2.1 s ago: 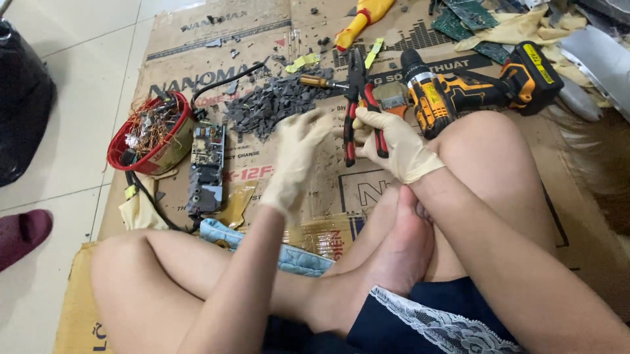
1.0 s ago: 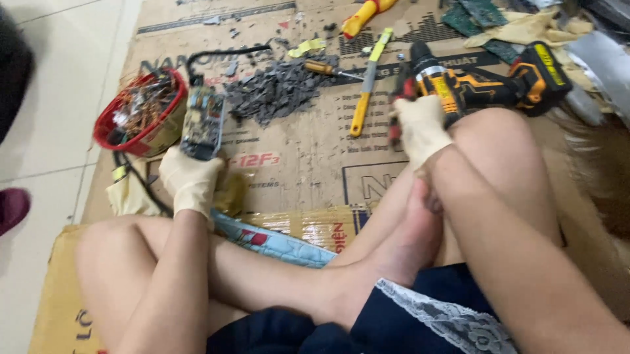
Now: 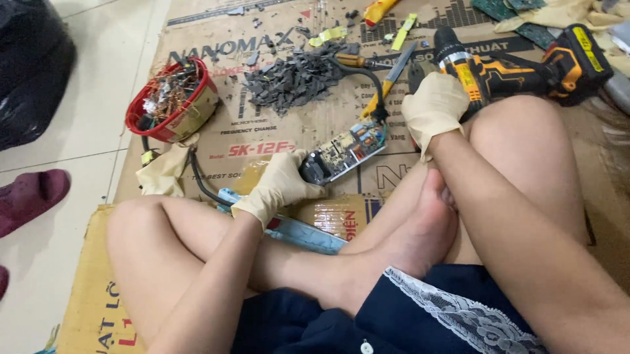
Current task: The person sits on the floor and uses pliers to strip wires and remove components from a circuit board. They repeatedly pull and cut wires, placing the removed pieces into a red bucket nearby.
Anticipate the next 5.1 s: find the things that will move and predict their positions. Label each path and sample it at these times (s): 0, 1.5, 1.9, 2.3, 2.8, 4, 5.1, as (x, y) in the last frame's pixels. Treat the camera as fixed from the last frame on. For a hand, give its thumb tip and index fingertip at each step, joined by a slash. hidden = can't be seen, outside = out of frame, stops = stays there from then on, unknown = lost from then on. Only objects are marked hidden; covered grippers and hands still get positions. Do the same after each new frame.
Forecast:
red and black pliers: (417, 87) (362, 111) stops
circuit board with black cables: (340, 155) (329, 162) (327, 160) (322, 161) (332, 164) (326, 174) (308, 172)
wooden-handled screwdriver: (360, 62) (355, 63) (359, 64) (370, 59) (348, 100) (330, 179) (324, 166)
left hand: (325, 194)/(314, 170) (322, 150)/(310, 163) (310, 140)/(298, 144) (307, 152)/(298, 157) (317, 147)/(309, 133) (318, 179)/(320, 173) (323, 202)/(301, 182)
right hand: (393, 103)/(409, 108) (377, 69)/(368, 64) (379, 75)/(373, 61) (385, 62)/(392, 57) (345, 106)/(347, 102) (349, 171)/(353, 163) (364, 161)/(358, 160)

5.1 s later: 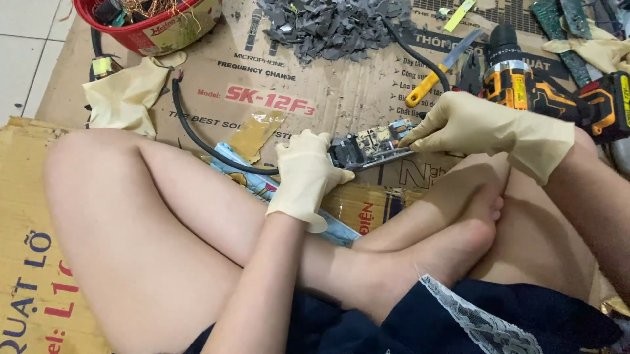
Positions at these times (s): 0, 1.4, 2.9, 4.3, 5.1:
circuit board with black cables: (364, 148) (359, 152) (389, 139) (391, 143) (388, 147)
wooden-handled screwdriver: (406, 150) (388, 160) (456, 116) (459, 114) (453, 114)
left hand: (349, 179)/(325, 150) (346, 181)/(325, 152) (377, 166)/(364, 140) (380, 159)/(369, 142) (358, 140)/(302, 85)
right hand: (425, 150)/(411, 146) (390, 173)/(391, 188) (459, 125)/(453, 120) (465, 121)/(462, 113) (457, 121)/(457, 112)

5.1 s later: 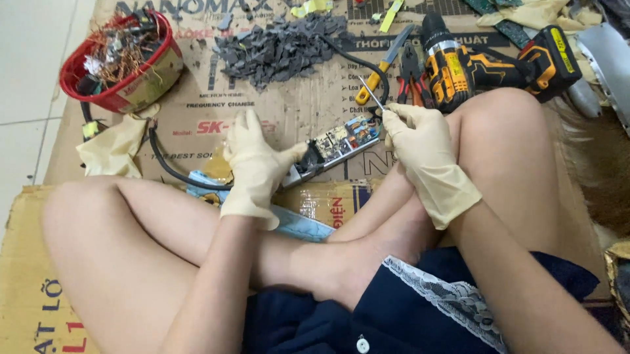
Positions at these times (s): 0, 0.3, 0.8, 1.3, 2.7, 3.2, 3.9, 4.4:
circuit board with black cables: (333, 149) (322, 150) (311, 154) (320, 149) (332, 154) (329, 158) (322, 151) (325, 151)
wooden-handled screwdriver: (382, 108) (365, 123) (361, 122) (353, 151) (350, 167) (340, 178) (342, 168) (353, 169)
left hand: (309, 149)/(250, 111) (302, 163)/(280, 157) (233, 118)/(190, 89) (318, 172)/(294, 154) (320, 178)/(300, 151) (326, 184)/(301, 155) (321, 181)/(295, 151) (325, 184)/(299, 151)
right hand: (385, 113)/(387, 105) (366, 135)/(366, 123) (360, 133)/(362, 121) (363, 151)/(355, 142) (355, 167)/(357, 175) (343, 184)/(348, 185) (345, 172)/(351, 165) (357, 170)/(357, 160)

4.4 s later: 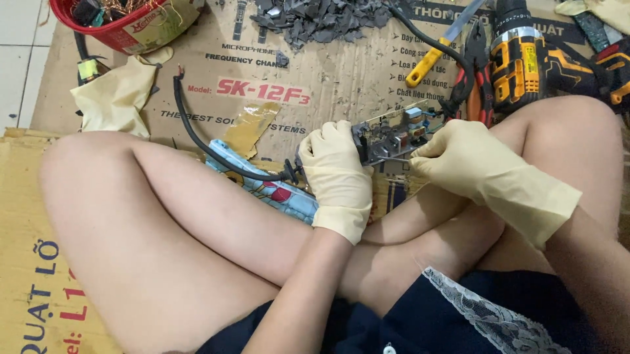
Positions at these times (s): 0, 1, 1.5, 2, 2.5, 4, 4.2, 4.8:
wooden-handled screwdriver: (408, 161) (399, 160) (397, 161) (391, 168) (385, 174) (406, 173) (402, 175) (393, 188)
left hand: (368, 172)/(348, 132) (353, 162)/(342, 132) (344, 156)/(341, 135) (362, 176)/(346, 142) (353, 161)/(345, 140) (359, 174)/(345, 134) (357, 170)/(344, 137) (363, 174)/(346, 139)
right hand: (414, 165)/(413, 151) (412, 166)/(411, 160) (411, 167)/(410, 160) (392, 167)/(401, 181) (387, 183)/(395, 192) (419, 184)/(418, 172) (416, 182)/(418, 177) (395, 192)/(395, 183)

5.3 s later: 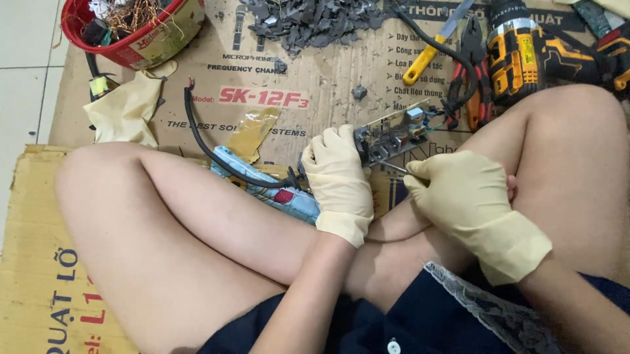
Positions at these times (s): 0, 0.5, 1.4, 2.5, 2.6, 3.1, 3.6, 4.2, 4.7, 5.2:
circuit board with black cables: (381, 139) (384, 138) (381, 136) (379, 132) (377, 131) (368, 136) (370, 140) (374, 139) (372, 137) (377, 134)
wooden-handled screwdriver: (405, 171) (399, 172) (390, 173) (411, 166) (406, 162) (388, 135) (383, 155) (388, 179) (391, 167) (403, 153)
left hand: (366, 173)/(349, 136) (365, 174)/(348, 134) (366, 171)/(346, 136) (364, 172)/(338, 134) (360, 168)/(336, 132) (357, 166)/(332, 137) (357, 177)/(331, 141) (349, 179)/(331, 142) (337, 167)/(329, 145) (349, 170)/(336, 144)
right hand: (412, 180)/(410, 170) (405, 172)/(410, 176) (380, 175)/(394, 191) (413, 177)/(406, 168) (413, 169)/(403, 165) (403, 129)/(425, 127) (390, 161)/(391, 165) (388, 185)/(388, 179) (399, 164)/(423, 184) (397, 162)/(403, 162)

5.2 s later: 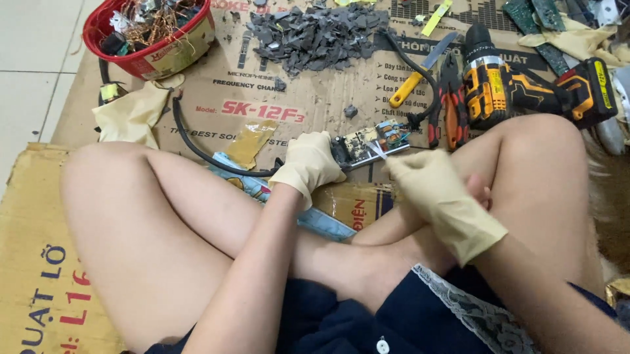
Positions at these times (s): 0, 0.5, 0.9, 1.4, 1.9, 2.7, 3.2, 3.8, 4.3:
circuit board with black cables: (362, 146) (373, 141) (353, 6) (359, 2) (365, 119) (351, 125) (356, 126) (358, 121) (369, 92)
wooden-handled screwdriver: (384, 156) (438, 135) (455, 150) (438, 146) (407, 99) stops
left hand: (337, 176)/(325, 154) (353, 169)/(343, 149) outside (347, 54)/(332, 58) (340, 157)/(325, 116) (330, 163)/(321, 122) (332, 161)/(321, 122) (335, 151)/(319, 129) (345, 93)/(325, 82)
right hand: (379, 166)/(384, 168) (440, 138)/(431, 140) (452, 152)/(427, 155) (435, 152)/(427, 147) (439, 111)/(439, 107) (351, 146)/(351, 136) (394, 103)/(394, 101) (472, 115)/(468, 93) (473, 107)/(467, 96)

